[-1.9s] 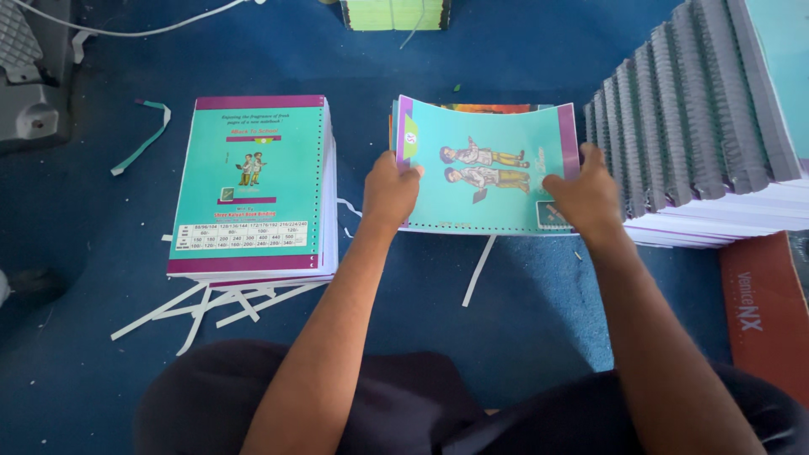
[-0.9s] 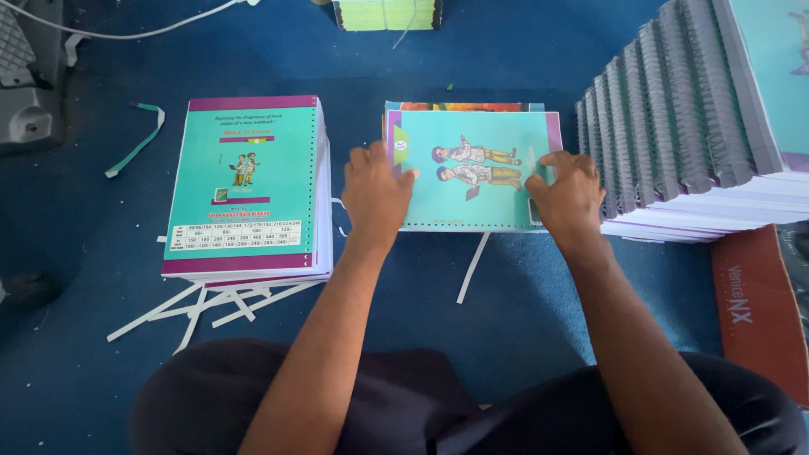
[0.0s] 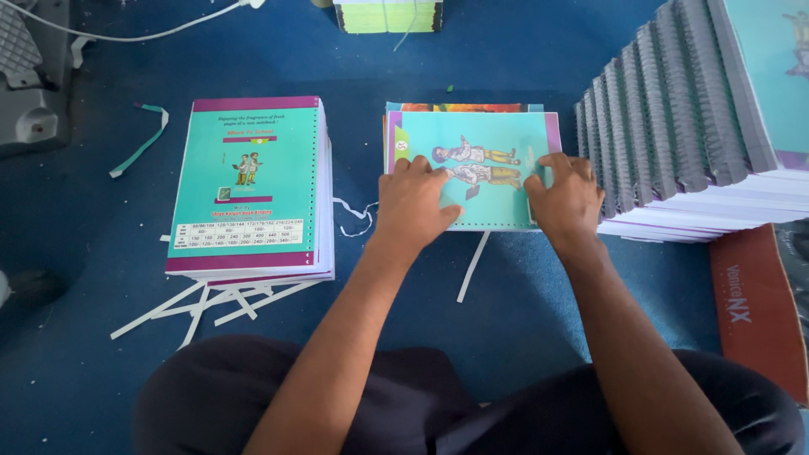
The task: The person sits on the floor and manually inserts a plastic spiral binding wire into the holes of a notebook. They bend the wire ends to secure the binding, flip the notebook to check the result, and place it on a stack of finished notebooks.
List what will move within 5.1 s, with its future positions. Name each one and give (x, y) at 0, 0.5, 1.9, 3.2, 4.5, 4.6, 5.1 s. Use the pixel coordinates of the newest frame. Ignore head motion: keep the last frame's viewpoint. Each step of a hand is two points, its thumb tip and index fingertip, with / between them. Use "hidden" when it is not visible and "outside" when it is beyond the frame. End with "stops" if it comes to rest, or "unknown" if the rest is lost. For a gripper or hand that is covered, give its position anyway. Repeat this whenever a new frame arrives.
clear plastic spiral binding coil: hidden hidden hidden hidden (692, 249) (651, 246) (524, 222)
clear plastic spiral binding coil: hidden hidden hidden hidden (719, 248) (677, 243) (542, 223)
left hand: (456, 210)/(446, 180) (456, 211)/(444, 174) (597, 220)/(600, 219) (653, 272)/(650, 264) (682, 288)/(676, 221) (645, 278)/(638, 229) (516, 244)/(505, 197)
right hand: (534, 181)/(545, 162) (538, 182)/(549, 159) (630, 213)/(629, 200) outside (789, 222)/(747, 219) (751, 212)/(715, 206) (556, 235)/(545, 211)

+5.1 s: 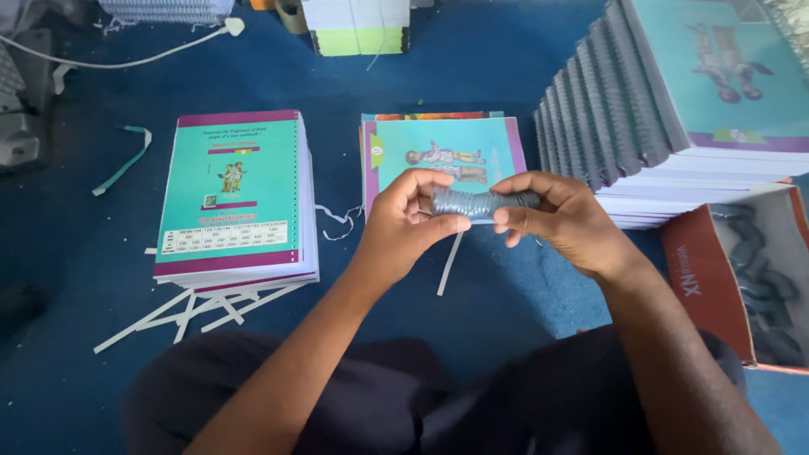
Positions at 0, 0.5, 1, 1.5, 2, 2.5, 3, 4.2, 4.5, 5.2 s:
clear plastic spiral binding coil: (473, 203) (458, 202) (456, 204) (464, 208) (471, 208) (470, 207) (484, 219) (485, 221) (466, 248) (459, 239)
clear plastic spiral binding coil: (488, 203) (471, 206) (469, 208) (472, 214) (484, 212) (480, 212) (496, 227) (493, 222) (468, 250) (469, 232)
left hand: (464, 221)/(454, 182) (432, 192)/(432, 181) (436, 204)/(435, 174) (451, 222)/(461, 181) (453, 220)/(452, 187) (441, 206)/(444, 203) (450, 217)/(454, 210) (457, 225)/(461, 221) (456, 226)/(457, 222) (445, 207)/(448, 202)
right hand: (501, 214)/(493, 195) (484, 226)/(475, 205) (471, 235)/(472, 202) (463, 236)/(465, 199) (473, 231)/(479, 200) (485, 220)/(478, 206) (500, 196)/(482, 233) (473, 241)/(480, 208) (477, 236)/(470, 216) (503, 210)/(499, 210)

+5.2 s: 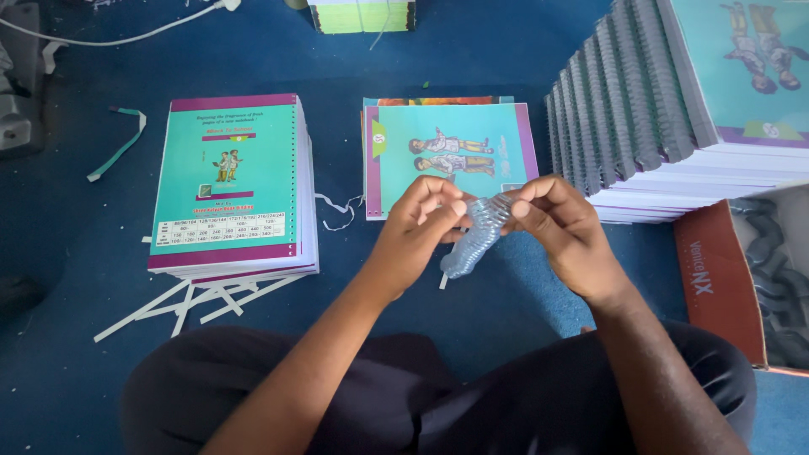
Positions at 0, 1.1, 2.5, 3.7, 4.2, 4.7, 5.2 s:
clear plastic spiral binding coil: (473, 238) (452, 207) (448, 211) (484, 220) (477, 213) (444, 205) (452, 205)
clear plastic spiral binding coil: (484, 230) (498, 212) (534, 212) (776, 243) hidden hidden hidden
left hand: (459, 203)/(462, 198) (419, 181)/(433, 182) (438, 198)/(446, 198) (475, 221)/(481, 211) (467, 212)/(475, 210) (451, 214)/(450, 195) (446, 212)/(440, 202)
right hand: (522, 207)/(517, 207) (539, 180)/(521, 174) (537, 206)/(520, 178) (774, 231)/(799, 226) (693, 197)/(698, 183) (469, 214)/(468, 203) (489, 209)/(478, 206)

